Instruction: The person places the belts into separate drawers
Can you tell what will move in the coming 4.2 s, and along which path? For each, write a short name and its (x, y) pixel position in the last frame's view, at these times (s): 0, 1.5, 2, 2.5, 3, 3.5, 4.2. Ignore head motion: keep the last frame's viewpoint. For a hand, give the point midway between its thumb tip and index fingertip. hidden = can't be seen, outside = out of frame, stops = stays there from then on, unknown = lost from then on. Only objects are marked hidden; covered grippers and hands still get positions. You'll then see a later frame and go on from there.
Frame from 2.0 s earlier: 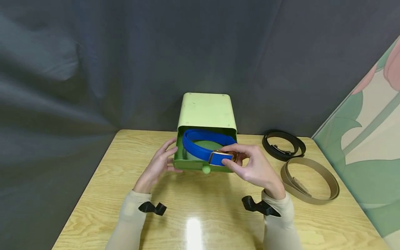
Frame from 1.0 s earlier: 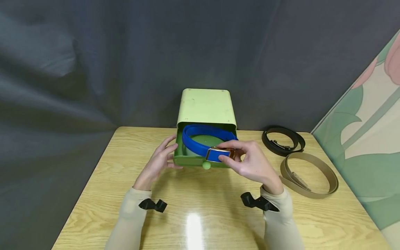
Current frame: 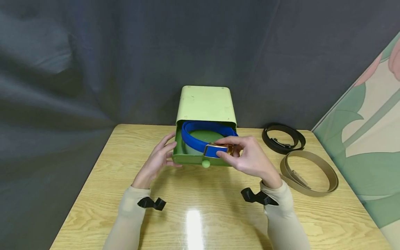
right hand: (220, 151) (215, 147) (214, 146) (214, 146) (214, 147) (213, 147) (214, 151)

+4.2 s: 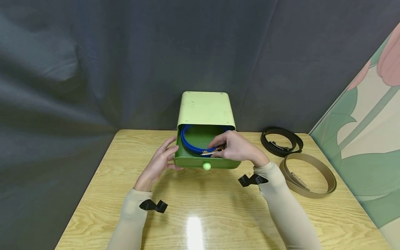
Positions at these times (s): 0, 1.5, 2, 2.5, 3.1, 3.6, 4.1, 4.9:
right hand: (214, 154) (217, 157) (215, 149) (218, 145) (215, 163) (209, 172) stops

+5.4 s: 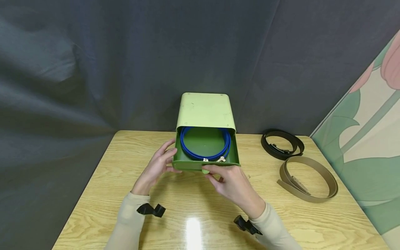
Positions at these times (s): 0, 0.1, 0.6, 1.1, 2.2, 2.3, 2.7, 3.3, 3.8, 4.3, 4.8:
right hand: (208, 174) (208, 173) (208, 172) (208, 171) (208, 167) (208, 167) (208, 165) (208, 162) stops

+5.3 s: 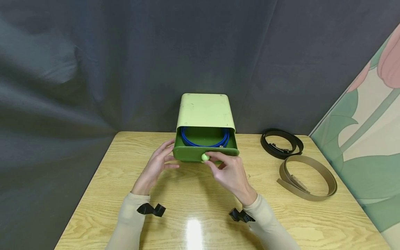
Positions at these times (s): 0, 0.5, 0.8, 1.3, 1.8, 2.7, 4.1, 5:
green drawer with round knob: (206, 146) (205, 145) (205, 144) (205, 143) (206, 143) (206, 141) (206, 139) (205, 135)
right hand: (209, 159) (209, 158) (209, 156) (209, 155) (208, 155) (211, 152) (211, 146) (210, 141)

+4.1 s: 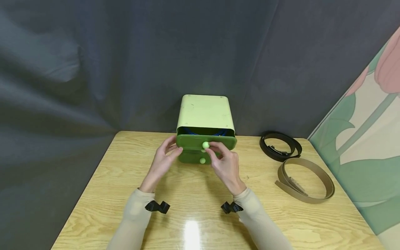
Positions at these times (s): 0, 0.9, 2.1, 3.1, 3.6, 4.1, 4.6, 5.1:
right hand: (211, 147) (210, 142) (210, 139) (209, 140) (210, 145) (208, 149) stops

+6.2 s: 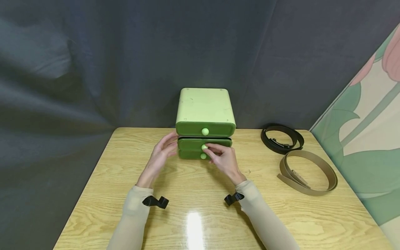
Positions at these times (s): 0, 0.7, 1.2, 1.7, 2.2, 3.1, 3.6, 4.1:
green drawer with round knob: (204, 144) (205, 146) (205, 147) (205, 148) (205, 149) (205, 150) stops
right hand: (209, 148) (208, 150) (208, 153) (209, 155) (209, 157) (210, 161) (210, 164) (210, 168)

